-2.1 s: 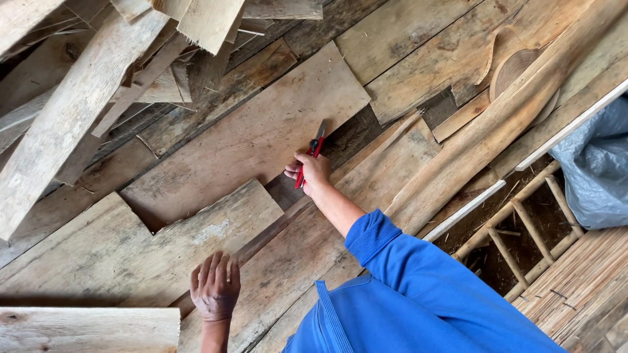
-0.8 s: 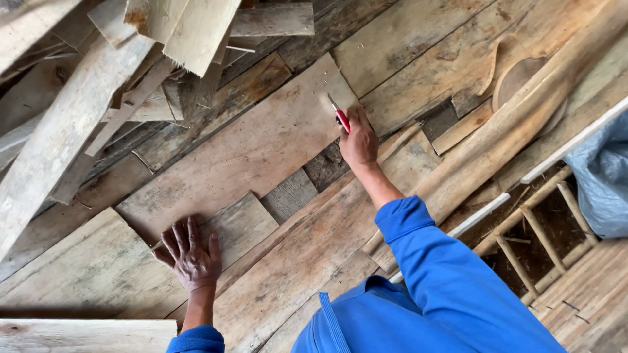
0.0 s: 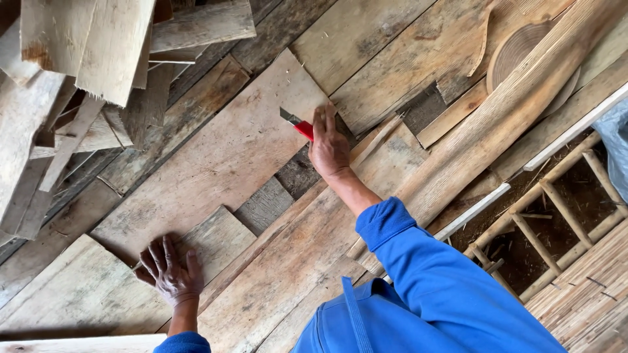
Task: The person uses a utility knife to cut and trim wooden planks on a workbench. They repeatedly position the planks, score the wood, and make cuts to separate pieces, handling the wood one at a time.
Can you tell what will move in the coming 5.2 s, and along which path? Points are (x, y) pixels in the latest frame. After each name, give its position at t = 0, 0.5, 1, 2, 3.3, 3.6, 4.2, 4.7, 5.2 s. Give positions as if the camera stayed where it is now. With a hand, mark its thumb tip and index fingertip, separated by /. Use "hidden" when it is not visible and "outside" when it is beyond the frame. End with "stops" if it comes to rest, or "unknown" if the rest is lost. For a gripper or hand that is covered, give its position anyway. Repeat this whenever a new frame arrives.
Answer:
red utility knife: (303, 127) (338, 110) (342, 94) (348, 80) (353, 77) (346, 80) (351, 77) (356, 79) (355, 84)
pinkish-brown veneer sheet: (218, 167) (214, 160) (208, 166) (217, 163) (231, 163) (225, 166) (218, 163) stops
left hand: (190, 250)/(166, 236) (194, 249)/(167, 236) (193, 251)/(170, 238) (196, 248)/(167, 235) (135, 199)/(133, 197) (131, 197)/(128, 201) (128, 200)/(117, 196) (203, 190)/(160, 166) (204, 194)/(166, 178)
right hand: (314, 136)/(318, 107) (329, 111)/(330, 112) (333, 110)/(330, 100) (328, 98)/(334, 95) (335, 97)/(339, 94) (330, 96)/(338, 95) (332, 95)/(340, 93) (336, 100)/(342, 92) (341, 103)/(347, 98)

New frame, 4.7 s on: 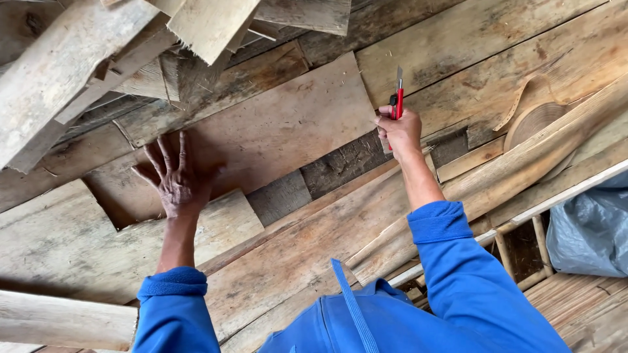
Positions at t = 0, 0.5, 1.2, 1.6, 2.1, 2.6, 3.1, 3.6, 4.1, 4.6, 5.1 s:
red utility knife: (397, 102) (391, 105) (388, 106) (381, 111) (387, 109) (398, 106) (397, 101) (397, 101) (392, 107) stops
pinkish-brown veneer sheet: (240, 144) (237, 140) (250, 137) (242, 137) (245, 133) (242, 140) (243, 133) (240, 136) (236, 136) (237, 136) (250, 133)
left hand: (221, 166)/(183, 130) (221, 172)/(186, 144) (207, 185)/(174, 165) (211, 187)/(179, 166) (211, 187)/(179, 166) (214, 188)/(182, 167) (214, 186)/(181, 166) (215, 185)/(181, 166) (215, 184)/(180, 166) (217, 184)/(181, 167) (219, 186)/(185, 168)

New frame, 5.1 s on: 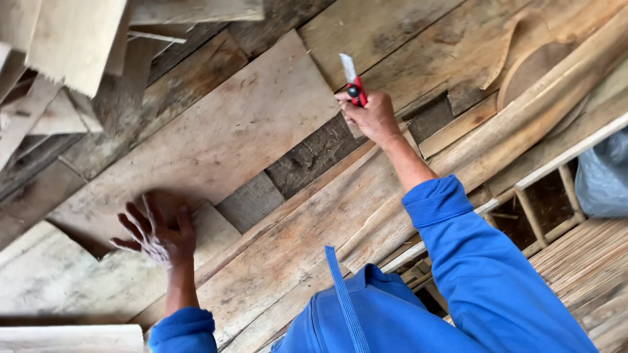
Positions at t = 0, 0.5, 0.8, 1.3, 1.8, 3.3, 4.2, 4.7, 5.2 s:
red utility knife: (356, 90) (354, 90) (355, 89) (352, 91) (344, 96) (209, 171) (230, 196) (142, 258) (72, 236)
pinkish-brown veneer sheet: (198, 147) (206, 141) (208, 141) (208, 140) (197, 141) (194, 157) stops
left hand: (182, 204)/(142, 193) (189, 203)/(145, 191) (192, 203)/(145, 191) (193, 202)/(144, 190) (195, 205)/(146, 191) (78, 250)/(44, 235) (79, 249)/(49, 229) stops
right hand: (343, 104)/(339, 95) (345, 105)/(340, 99) (345, 106)/(342, 98) (345, 102)/(345, 97) (337, 104)/(341, 100) (213, 193)/(209, 169) (223, 206)/(225, 188) (139, 267)/(139, 244) (87, 244)/(59, 225)

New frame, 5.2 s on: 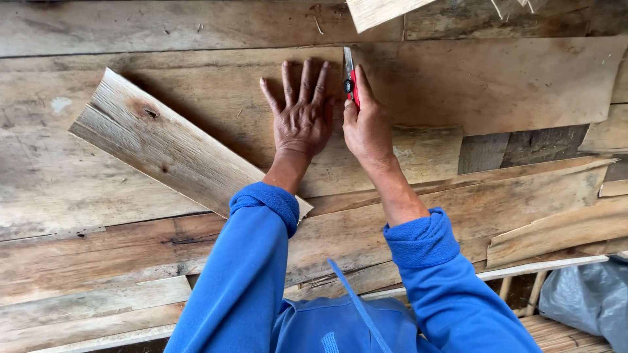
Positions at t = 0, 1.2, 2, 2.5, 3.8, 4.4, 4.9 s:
right hand: (351, 103)/(360, 67) (359, 105)/(369, 70) (353, 101)/(360, 64) (353, 98)/(359, 60) (352, 102)/(361, 66) (352, 102)/(358, 65) (350, 115)/(354, 79)

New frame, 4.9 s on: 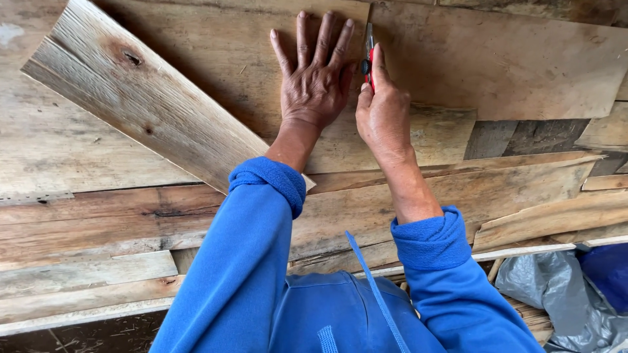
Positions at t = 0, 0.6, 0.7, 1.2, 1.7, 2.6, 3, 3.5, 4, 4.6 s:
red utility knife: (369, 65) (364, 90) (365, 93) (361, 111) (354, 123) (356, 123) (355, 131) (363, 126) (358, 118) (353, 136)
right hand: (368, 85)/(379, 44) (365, 112)/(373, 71) (365, 116)/(373, 75) (364, 134)/(370, 97) (351, 146)/(362, 111) (354, 149)/(365, 117) (354, 155)/(364, 124) (360, 146)/(376, 113) (357, 139)/(368, 104) (352, 157)/(364, 125)

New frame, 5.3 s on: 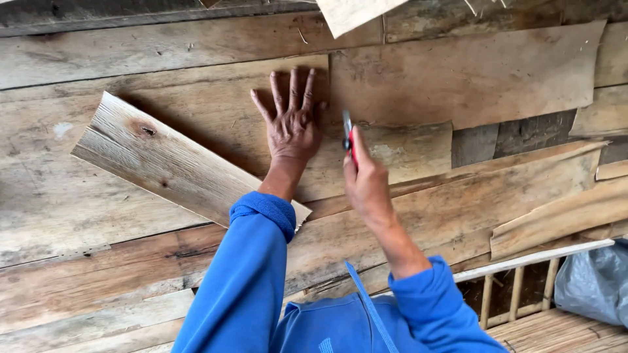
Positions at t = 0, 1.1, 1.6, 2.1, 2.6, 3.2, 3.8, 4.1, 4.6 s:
red utility knife: (349, 140) (337, 85) (338, 97) (343, 82) (340, 85) (338, 92) (340, 86) stops
right hand: (349, 159)/(355, 127) (342, 103)/(343, 67) (342, 115)/(344, 80) (344, 100)/(343, 63) (343, 102)/(344, 66) (341, 110)/(344, 74) (342, 102)/(344, 64) stops

